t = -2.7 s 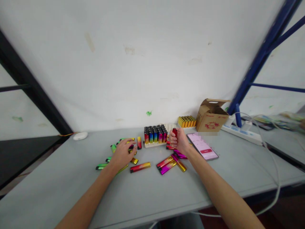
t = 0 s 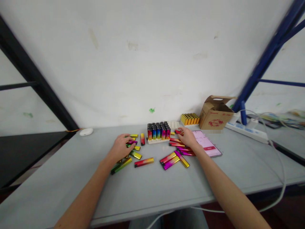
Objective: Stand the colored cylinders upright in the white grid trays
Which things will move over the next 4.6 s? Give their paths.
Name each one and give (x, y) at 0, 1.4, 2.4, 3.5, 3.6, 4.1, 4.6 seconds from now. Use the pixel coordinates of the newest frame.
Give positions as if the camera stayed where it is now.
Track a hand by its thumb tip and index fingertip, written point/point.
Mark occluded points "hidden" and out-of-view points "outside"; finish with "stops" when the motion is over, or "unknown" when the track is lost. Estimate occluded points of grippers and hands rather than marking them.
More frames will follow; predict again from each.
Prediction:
magenta and gold lighter: (131, 142) (135, 138) (169, 134) (172, 135) stops
left hand: (134, 143)/(134, 143) (139, 140)/(139, 135) (143, 142)/(143, 137) (147, 148)/(149, 143) stops
right hand: (178, 134)/(178, 129) (181, 129)/(177, 125) (167, 140)/(165, 136) (171, 131)/(172, 136) stops

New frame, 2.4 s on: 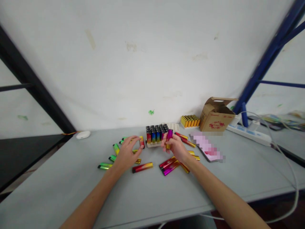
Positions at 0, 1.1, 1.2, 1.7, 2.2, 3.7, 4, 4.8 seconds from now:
magenta and gold lighter: (169, 138) (172, 139) (172, 139) (173, 139) (172, 139) (161, 138) stops
left hand: (142, 146)/(142, 140) (146, 152)/(149, 146) (146, 152)/(149, 147) (146, 153)/(148, 147) (146, 152)/(147, 146) (143, 148)/(145, 145) stops
right hand: (167, 144)/(165, 140) (171, 134)/(172, 139) (171, 134)/(171, 139) (171, 132)/(172, 141) (171, 134)/(172, 140) (163, 139)/(159, 135) (163, 137)/(157, 131) (169, 173)/(165, 163)

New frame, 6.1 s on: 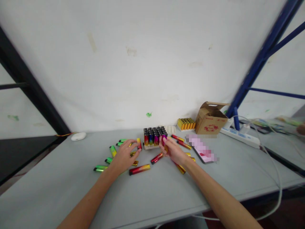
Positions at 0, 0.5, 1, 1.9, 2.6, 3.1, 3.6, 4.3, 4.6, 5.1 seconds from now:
magenta and gold lighter: (165, 141) (169, 141) (168, 142) (162, 136) (155, 139) (153, 140) stops
magenta and gold lighter: (180, 167) (180, 167) (180, 167) (180, 167) (180, 167) (180, 167) (180, 167) (173, 152) (164, 131) (169, 132)
right hand: (164, 137)/(161, 144) (169, 136)/(169, 143) (167, 137)/(167, 143) (159, 137)/(157, 138) (153, 141)/(151, 137) (153, 140)/(151, 136) (172, 154)/(174, 154) (169, 152)/(167, 151) (166, 126)/(163, 127) (166, 129)/(167, 132)

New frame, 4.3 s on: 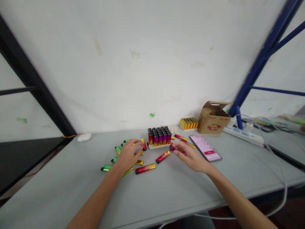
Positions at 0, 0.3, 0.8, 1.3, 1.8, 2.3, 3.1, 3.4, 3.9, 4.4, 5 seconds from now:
magenta and gold lighter: (178, 150) (169, 130) (173, 131) (177, 130) (179, 129) (175, 133) (174, 136) (173, 136) (172, 136) (170, 137) (155, 140)
right hand: (174, 151)/(172, 150) (170, 126)/(167, 126) (170, 128)/(171, 131) (175, 128)/(174, 128) (179, 122)/(178, 131) (176, 125)/(174, 134) (173, 129)/(176, 138) (172, 130)/(174, 138) (171, 132)/(173, 137) (172, 130)/(168, 136) (153, 143)/(150, 139)

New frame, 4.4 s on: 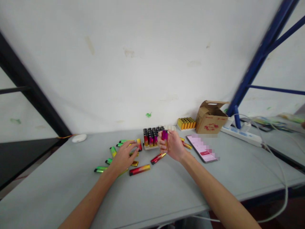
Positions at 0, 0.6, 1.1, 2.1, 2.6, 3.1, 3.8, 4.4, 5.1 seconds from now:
magenta and gold lighter: (164, 138) (150, 141) (147, 141) (147, 143) (128, 131) stops
white grid tray of multicolored lighters: (154, 139) (154, 139) (154, 139) (154, 139) (154, 139) (155, 139) (151, 133) (139, 129) (134, 131)
left hand: (138, 149)/(139, 147) (139, 149)/(141, 147) (139, 149)/(141, 147) (142, 150)/(143, 146) (142, 149)/(141, 141) (152, 151)/(149, 133) (146, 143)/(145, 130) (137, 137)/(135, 129) (132, 138)/(129, 132)
right hand: (166, 131)/(163, 137) (147, 144)/(144, 140) (148, 144)/(143, 140) (149, 139)/(145, 137) (156, 137)/(153, 128) (159, 147)/(160, 132) (154, 141)/(155, 129) (143, 135)/(145, 126) (141, 135)/(144, 130)

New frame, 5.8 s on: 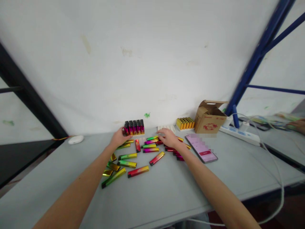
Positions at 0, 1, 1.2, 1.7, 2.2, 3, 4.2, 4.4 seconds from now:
empty white grid tray: (166, 128) (166, 128) (165, 129) (162, 132) (156, 140) (141, 147) (155, 163) (154, 162)
red and gold lighter: (138, 171) (138, 171) (138, 171) (142, 169) (138, 163) (136, 165) stops
left hand: (132, 136)/(128, 130) (132, 145)/(133, 142) (133, 147)/(134, 144) (156, 171)/(157, 153) (151, 161)/(146, 140) (139, 155)/(136, 138) (152, 177)/(153, 151) (145, 174)/(145, 150)
right hand: (159, 136)/(157, 134) (171, 134)/(169, 131) (168, 133)/(166, 133) (166, 134)/(165, 135) (164, 143)/(162, 144) (159, 158)/(158, 144) (163, 151)/(161, 145) (160, 167)/(157, 155)

